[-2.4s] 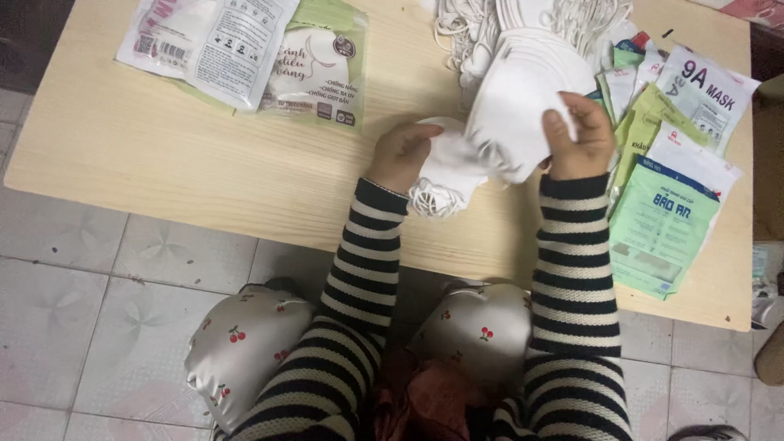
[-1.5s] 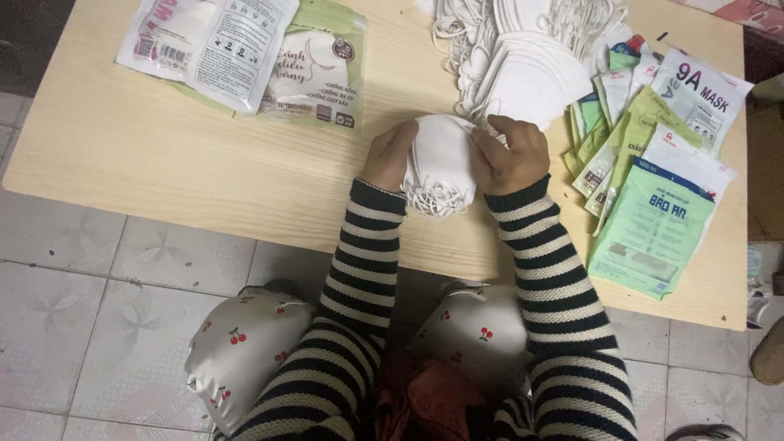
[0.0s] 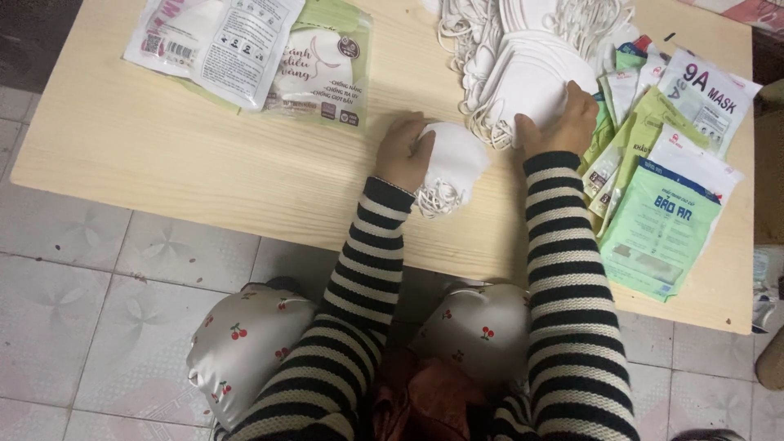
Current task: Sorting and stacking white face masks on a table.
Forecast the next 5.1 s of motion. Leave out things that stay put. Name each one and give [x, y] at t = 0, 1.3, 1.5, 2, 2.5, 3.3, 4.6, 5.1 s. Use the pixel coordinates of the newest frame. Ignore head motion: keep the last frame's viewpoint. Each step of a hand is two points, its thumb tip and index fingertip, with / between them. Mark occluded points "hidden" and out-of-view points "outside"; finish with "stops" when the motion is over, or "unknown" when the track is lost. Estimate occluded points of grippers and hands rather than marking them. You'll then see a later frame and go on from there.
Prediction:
white face mask: [534, 88] [464, 151] [459, 151] [465, 150] [467, 155] hidden hidden hidden
white face mask: hidden hidden hidden [532, 78] [530, 80] [469, 137] [467, 149] [456, 153]
left hand: [434, 131]/[431, 125] [423, 120]/[436, 114] [431, 125]/[440, 122] [429, 125]/[444, 128] [435, 129]/[439, 146] [420, 121]/[432, 118] [425, 123]/[439, 119] [426, 125]/[440, 121]
right hand: [524, 119]/[574, 84] [489, 128]/[498, 125] [480, 125]/[490, 126] [515, 96]/[558, 72] [513, 98]/[556, 75] [491, 110]/[496, 103] [520, 109]/[570, 79] [573, 61]/[583, 61]

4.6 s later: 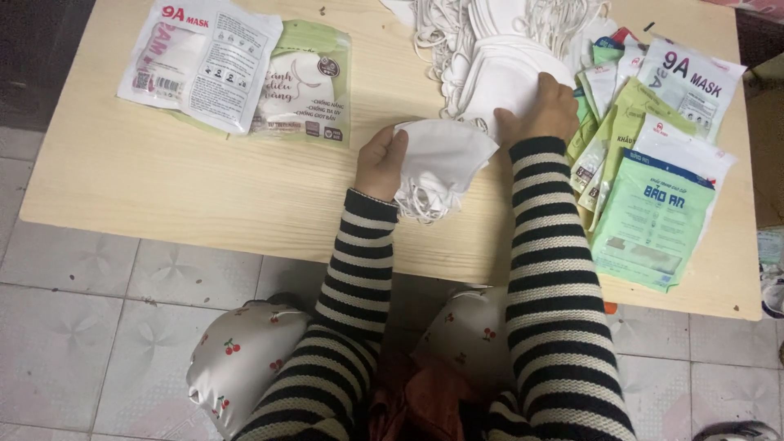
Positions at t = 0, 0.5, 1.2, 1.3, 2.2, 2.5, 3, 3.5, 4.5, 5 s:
stack of white face masks: [441, 165] [434, 169] [432, 164] [431, 163] [427, 173] [430, 167] [439, 170] [444, 173] [435, 175] [437, 175]
white face mask: [514, 83] [500, 83] [439, 153] [437, 153] hidden hidden hidden hidden hidden hidden
white face mask: hidden hidden [513, 80] [513, 80] [457, 150] [435, 158] [443, 162] [449, 164] hidden hidden
white face mask: hidden hidden hidden hidden [513, 81] [513, 81] [513, 81] [506, 85] [443, 156] [437, 168]
left hand: [401, 133]/[415, 127] [403, 134]/[416, 129] [392, 127]/[407, 120] [390, 127]/[408, 124] [396, 130]/[408, 137] [406, 128]/[420, 133] [416, 140]/[411, 124] [419, 147]/[424, 120] [420, 122]/[424, 153] [413, 138]/[421, 149]
right hand: [499, 111]/[545, 78] [537, 60]/[547, 60] [454, 128]/[463, 122] [453, 128]/[463, 124] [481, 109]/[489, 106] [447, 130]/[457, 124] [516, 106]/[553, 82] [513, 107]/[547, 87] [471, 132]/[475, 134] [512, 104]/[565, 75]

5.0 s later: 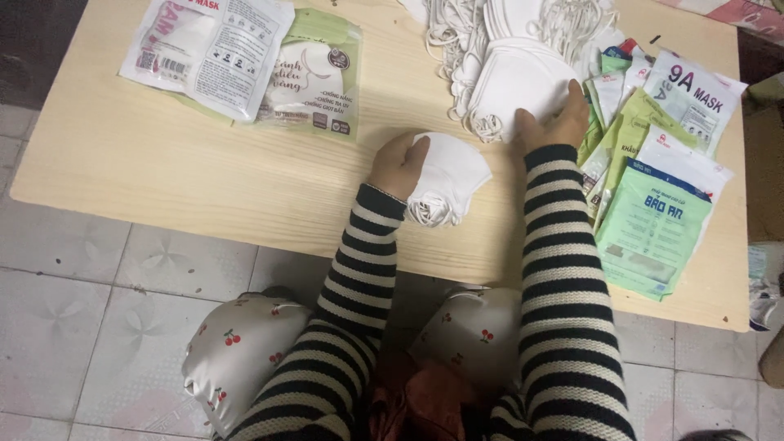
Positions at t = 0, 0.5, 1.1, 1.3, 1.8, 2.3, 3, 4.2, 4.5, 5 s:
white face mask: [522, 86] [522, 86] [517, 89] [520, 92] [458, 142] [449, 146] [443, 145] [453, 159] hidden hidden
white face mask: hidden hidden hidden hidden [527, 77] [527, 77] [527, 77] [519, 88] [492, 115] [446, 147]
left hand: [424, 137]/[430, 149] [424, 138]/[428, 131] [422, 127]/[428, 120] [411, 125]/[421, 120] [404, 122]/[425, 125] [400, 122]/[413, 131] [410, 120]/[418, 118] [423, 132]/[422, 115] [411, 128]/[413, 109] [399, 119]/[410, 106]
right hand: [522, 109]/[576, 84] [515, 115]/[567, 86] [546, 94]/[552, 95] [566, 81]/[573, 83] [497, 107]/[504, 99] [479, 119]/[492, 103] [481, 113]/[490, 105] [560, 85]/[562, 81] [524, 101]/[528, 104] [477, 128]/[478, 127]

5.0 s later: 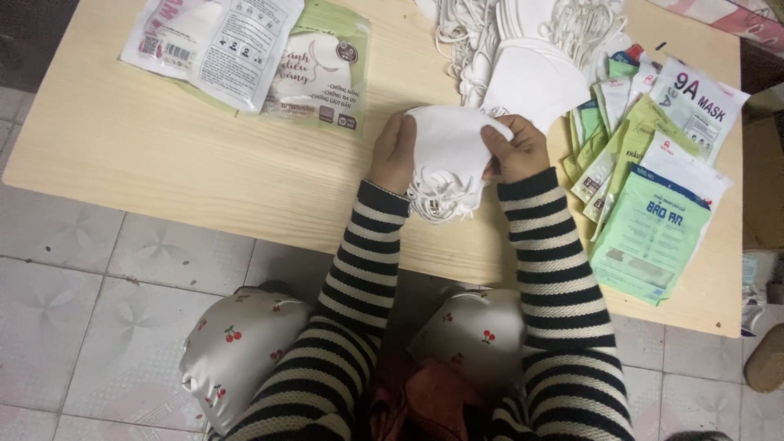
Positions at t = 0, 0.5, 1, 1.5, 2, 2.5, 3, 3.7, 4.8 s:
white face mask: [532, 81] [532, 81] [533, 77] [462, 145] [460, 154] [461, 160] [463, 160] hidden hidden
white face mask: hidden hidden hidden [541, 85] [541, 85] [541, 85] [540, 87] [461, 161] [458, 153]
left hand: [407, 117]/[418, 105] [418, 125]/[426, 115] [418, 125]/[420, 110] [408, 115]/[421, 111] [425, 134]/[422, 110] [429, 145]/[444, 140] [439, 133]/[445, 134] [436, 132]/[439, 147] [422, 128]/[425, 148]
right hand: [484, 129]/[486, 128] [520, 98]/[568, 80] [573, 77]/[576, 74] [501, 128]/[501, 129] [538, 102]/[549, 103] [547, 103]/[604, 84] [590, 85]/[593, 85] [531, 107]/[540, 104] [556, 105]/[563, 83]

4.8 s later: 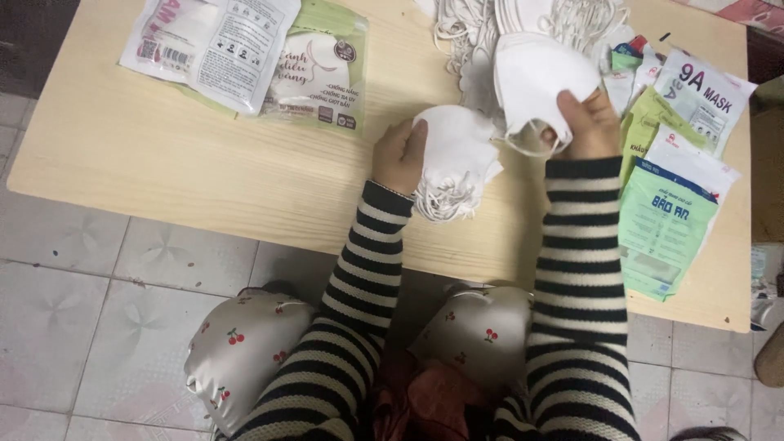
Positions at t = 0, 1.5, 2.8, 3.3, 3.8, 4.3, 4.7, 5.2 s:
stack of white face masks: [453, 165] [450, 186] [450, 186] [446, 174] [521, 94] [531, 96] [531, 96] hidden
white face mask: [539, 86] [447, 135] hidden hidden hidden hidden hidden hidden
white face mask: hidden [538, 75] [460, 145] hidden hidden hidden hidden hidden
small bunch of white face masks: hidden hidden [455, 150] [400, 120] [419, 121] [449, 143] [448, 143] [440, 141]
left hand: [421, 124]/[424, 145] [398, 109]/[417, 107] [429, 115]/[437, 125] [368, 105]/[379, 86] [381, 107]/[387, 101] [416, 118]/[426, 108] [416, 118]/[429, 111] [410, 116]/[417, 114]
right hand: [556, 99]/[563, 76] [531, 91]/[592, 59] [481, 124]/[488, 126] [435, 170]/[457, 117] [518, 111]/[565, 66] [531, 115]/[569, 82] [536, 115]/[563, 80] [556, 90]/[575, 84]

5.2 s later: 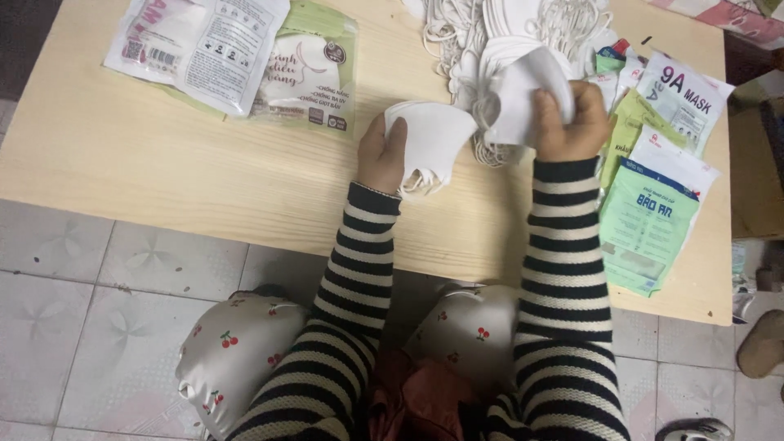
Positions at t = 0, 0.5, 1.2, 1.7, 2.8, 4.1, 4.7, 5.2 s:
small bunch of white face masks: [429, 142] [437, 157] [444, 157] [441, 157] [435, 160] [445, 159] [440, 158] [438, 158]
white face mask: [524, 100] [454, 157] [449, 157] [446, 156] hidden hidden hidden hidden
white face mask: hidden [526, 102] [526, 102] [521, 106] [455, 160] [452, 158] [445, 155] [444, 155]
white face mask: hidden hidden hidden hidden [522, 103] [522, 103] [510, 118] [505, 120]
left hand: [398, 117]/[405, 116] [414, 125]/[429, 122] [423, 125]/[433, 129] [424, 125]/[433, 130] [420, 123]/[433, 124] [425, 127]/[435, 127] [418, 126]/[426, 130] [420, 127]/[427, 131]
right hand: [541, 91]/[558, 86] [453, 139]/[466, 138] [506, 127]/[553, 90] [511, 125]/[553, 92] [461, 135]/[469, 129] [505, 135]/[551, 99] [548, 99]/[553, 101] [543, 104]/[542, 97]

